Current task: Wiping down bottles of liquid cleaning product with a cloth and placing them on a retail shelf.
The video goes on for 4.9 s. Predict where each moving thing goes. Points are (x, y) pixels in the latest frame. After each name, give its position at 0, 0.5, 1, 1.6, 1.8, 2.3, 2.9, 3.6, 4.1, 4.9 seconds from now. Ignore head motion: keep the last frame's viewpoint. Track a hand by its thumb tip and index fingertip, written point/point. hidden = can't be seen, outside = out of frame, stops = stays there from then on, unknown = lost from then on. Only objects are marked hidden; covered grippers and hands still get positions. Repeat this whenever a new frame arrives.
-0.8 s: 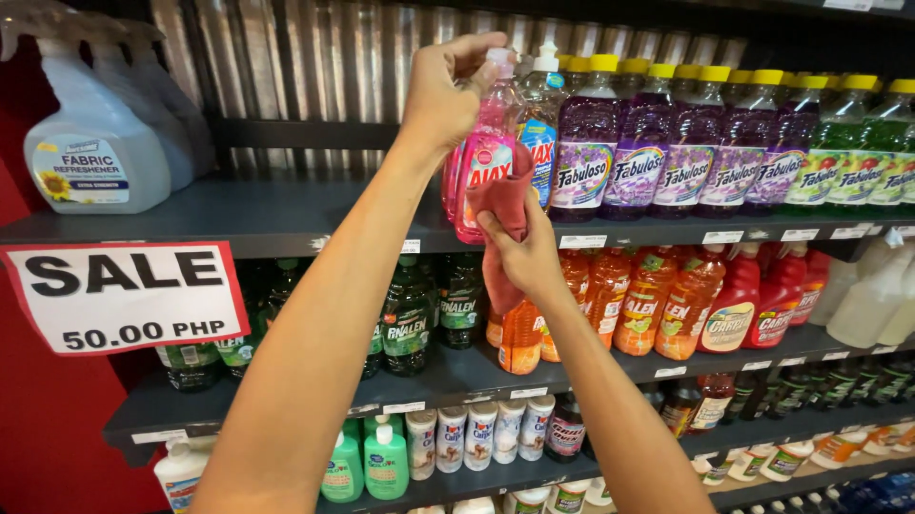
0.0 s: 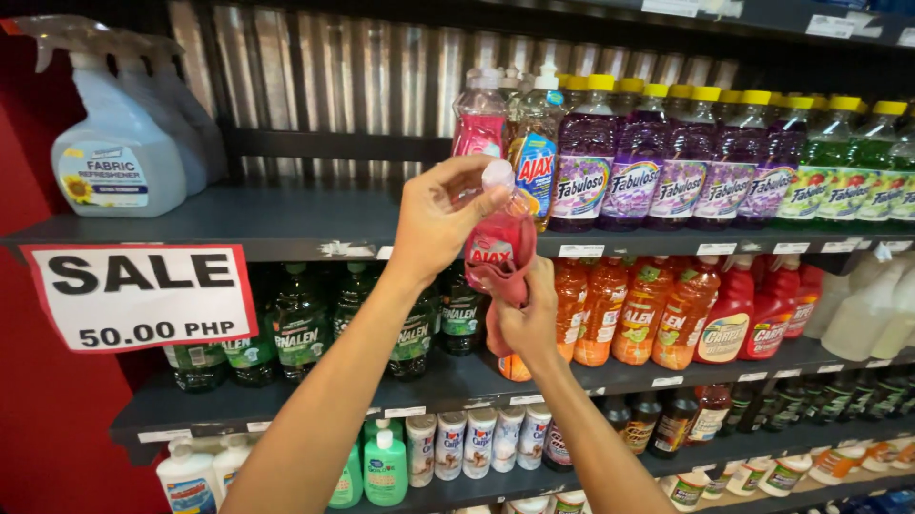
pink Ajax dish soap bottle: (497, 240) (498, 208) (480, 159) (463, 158) (445, 157) (377, 150) (378, 154) hidden hidden hidden
red cleaning cloth: (503, 293) (514, 269) (498, 223) (474, 228) (461, 227) (400, 222) (401, 227) (428, 496) outside outside
left hand: (511, 192)/(502, 158) (486, 149)/(480, 124) (444, 126)/(458, 153) (436, 135)/(462, 163) (416, 136)/(446, 161) (349, 131)/(387, 152) (346, 145)/(372, 165) (410, 483)/(402, 476) outside outside
right hand: (479, 281)/(505, 256) (482, 263)/(505, 234) (477, 211)/(496, 178) (457, 213)/(491, 178) (439, 211)/(470, 175) (374, 204)/(397, 169) (378, 221)/(400, 191) (466, 456)/(444, 448) outside outside

